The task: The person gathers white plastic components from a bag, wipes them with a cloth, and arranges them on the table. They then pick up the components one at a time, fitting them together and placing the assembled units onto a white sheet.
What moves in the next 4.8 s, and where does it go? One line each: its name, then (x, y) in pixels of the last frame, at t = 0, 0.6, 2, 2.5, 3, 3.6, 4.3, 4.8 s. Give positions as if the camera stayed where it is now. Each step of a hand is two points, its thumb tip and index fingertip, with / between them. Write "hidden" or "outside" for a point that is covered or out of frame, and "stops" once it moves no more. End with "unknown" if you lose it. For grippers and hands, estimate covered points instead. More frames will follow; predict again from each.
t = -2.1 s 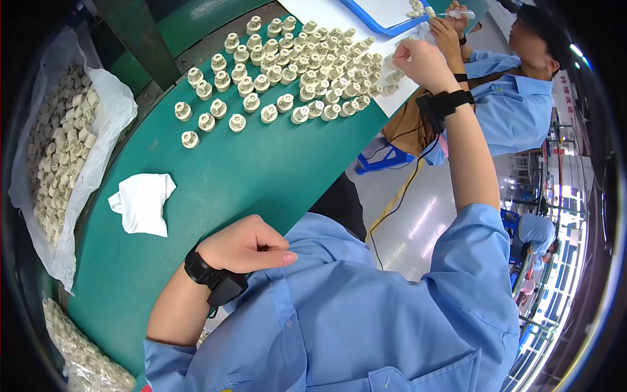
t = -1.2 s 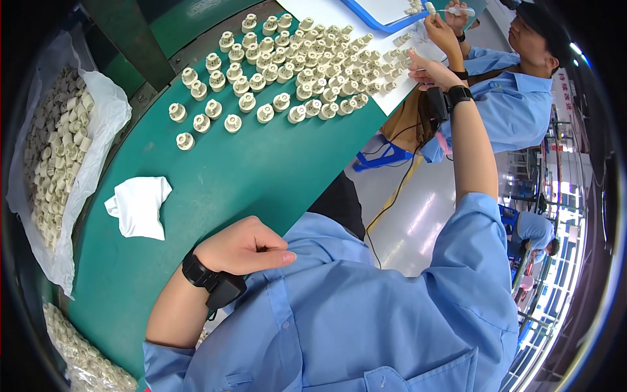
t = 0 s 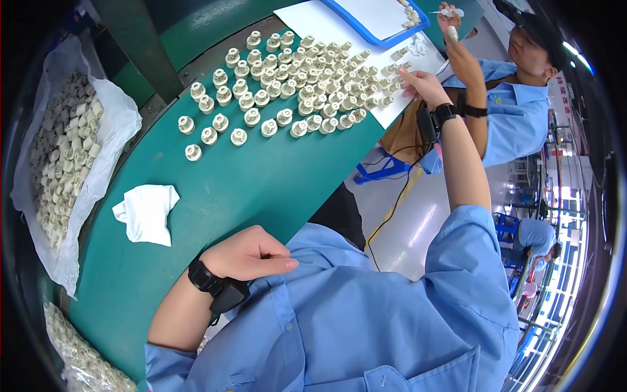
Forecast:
small handful of white plastic components: (204, 125) (204, 125) (204, 125) (226, 108) (224, 104) (220, 102) hidden hidden
left hand: (294, 264)/(258, 264) (301, 258)/(267, 259) (233, 174)/(221, 132) (237, 133)/(238, 69) (237, 115)/(227, 76) (234, 108)/(219, 92) unknown
right hand: (398, 68)/(402, 83) (416, 99)/(414, 99) (259, 168)/(255, 172) (268, 166)/(265, 172) (269, 170)/(265, 176) (268, 173)/(265, 178) stops

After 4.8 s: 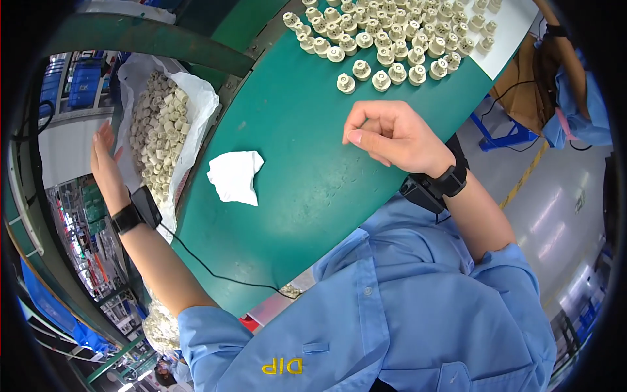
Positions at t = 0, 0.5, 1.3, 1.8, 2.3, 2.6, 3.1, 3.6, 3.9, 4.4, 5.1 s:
large handful of white plastic components: (372, 63) (372, 63) (372, 63) (386, 47) (377, 58) (369, 52) (365, 56) (288, 23) (200, 69) (149, 140) hidden
medium handful of white plastic components: (435, 59) (435, 59) (435, 59) (432, 52) (424, 69) (415, 70) (418, 73) (411, 75) (415, 74) (412, 76) (416, 81)
white plastic component: hidden hidden hidden hidden hidden hidden hidden hidden (223, 31) (289, 115) (289, 115)
left hand: (98, 139)/(107, 129) (290, 110)/(269, 69) (364, 90)/(343, 20) (382, 85)/(373, 23) (383, 91)/(376, 43) (386, 81)/(382, 40) (384, 85)/(382, 50) (325, 51)/(302, 18) (193, 58)/(202, 45) (125, 138)/(139, 121) (280, 139)/(261, 113)
right hand: (349, 136)/(348, 145) (388, 125)/(390, 94) (412, 83)/(431, 14) (410, 82)/(417, 25) (408, 94)/(404, 43) (404, 89)/(397, 45) (410, 83)/(410, 55) (407, 85)/(406, 61) (412, 85)/(409, 62) stops

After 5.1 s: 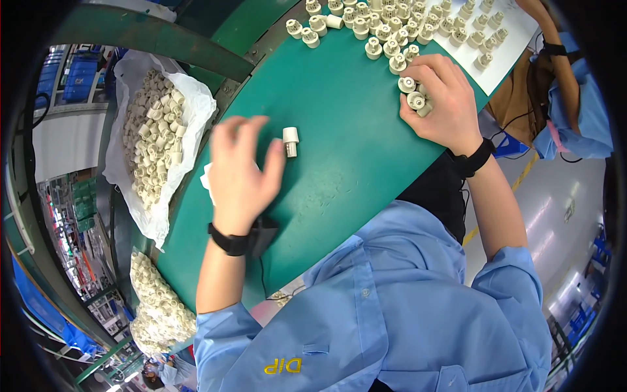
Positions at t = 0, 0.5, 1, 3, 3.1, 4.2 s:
medium handful of white plastic components: (416, 95) (421, 92) (413, 91) (425, 90) (420, 89) (447, 91)
white plastic component: (291, 141) (200, 128) (161, 156) hidden hidden hidden
white plastic component: hidden hidden (238, 154) (179, 142) (169, 142) hidden
left hand: (278, 144)/(261, 116) (209, 128)/(204, 120) (141, 146)/(159, 142) (177, 148)/(170, 136) (164, 147)/(156, 136) (250, 153)/(253, 147)
right hand: (410, 94)/(409, 76) (414, 89)/(417, 75) (407, 88)/(409, 73) (411, 87)/(411, 71) (409, 86)/(409, 70) (430, 75)/(434, 65)

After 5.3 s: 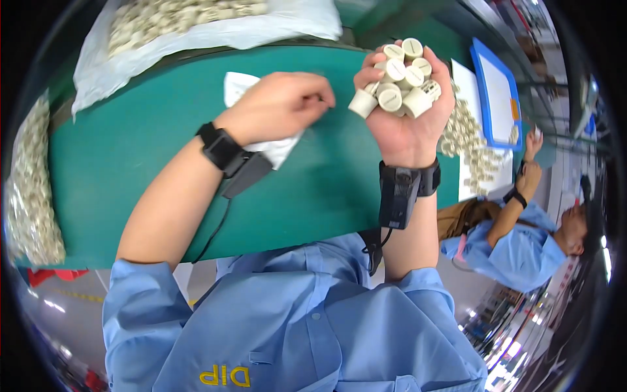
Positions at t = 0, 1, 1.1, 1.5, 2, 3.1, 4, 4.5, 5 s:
left hand: (320, 105)/(326, 104) (313, 119)/(317, 116) (306, 118)/(312, 115) (297, 108)/(301, 106) (289, 101)/(293, 99) (285, 96)/(288, 94) unknown
right hand: (429, 53)/(407, 45) (403, 102)/(381, 89) (416, 132)/(404, 118) (462, 180)/(459, 168) (459, 196)/(457, 188) (463, 177)/(486, 177) (470, 177)/(487, 175) (486, 197)/(491, 196) (482, 182)/(487, 184)

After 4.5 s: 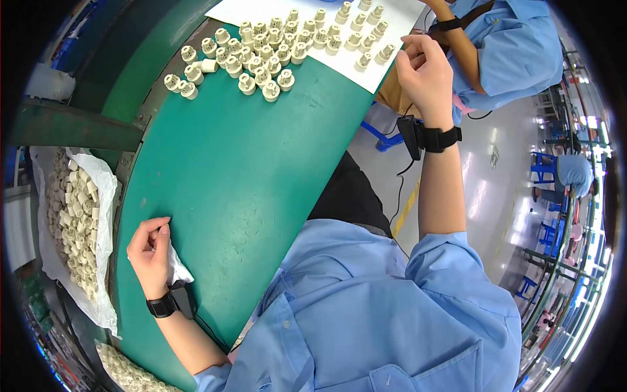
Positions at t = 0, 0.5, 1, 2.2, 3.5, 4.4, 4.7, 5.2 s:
bunch of three white plastic components: (373, 55) (373, 55) (370, 51) (251, 124) (74, 225) (78, 234) (77, 229) (66, 278)
left hand: (164, 226)/(165, 221) (164, 227)/(165, 221) (165, 228)/(165, 221) (169, 225)/(169, 219) (179, 205)/(182, 204) (182, 207)/(185, 209) (183, 208)/(186, 208) (179, 219)/(180, 217)
right hand: (403, 47)/(407, 38) (385, 37)/(393, 32) (370, 39)/(381, 26) (272, 64)/(242, 97) (65, 186)/(77, 198) (69, 196)/(86, 199) (70, 190)/(84, 196) (52, 239)/(74, 246)

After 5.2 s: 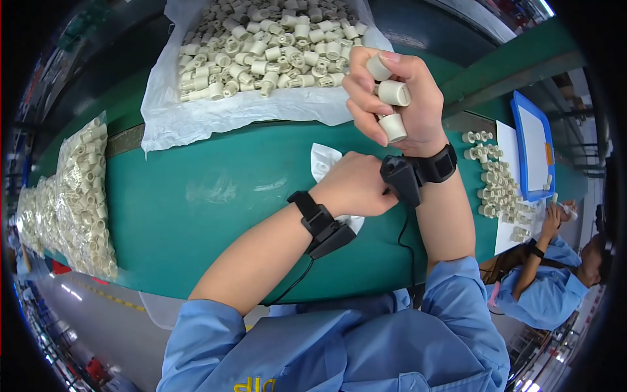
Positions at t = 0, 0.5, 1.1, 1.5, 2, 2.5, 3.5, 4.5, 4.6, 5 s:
bunch of three white plastic components: (390, 95) (403, 95) hidden hidden hidden hidden hidden hidden hidden hidden
left hand: (394, 194)/(387, 189) (397, 193)/(390, 189) (393, 191)/(394, 192) (392, 190)/(396, 189) (377, 186)/(381, 183) (364, 172)/(367, 170) (362, 175)/(366, 172) unknown
right hand: (392, 48)/(374, 84) (408, 45)/(379, 80) outside (430, 74)/(398, 56) (458, 219)/(452, 215) (497, 231)/(520, 223) (503, 222)/(521, 213) (496, 204)/(519, 184) (495, 202)/(517, 182) (494, 198)/(516, 179)

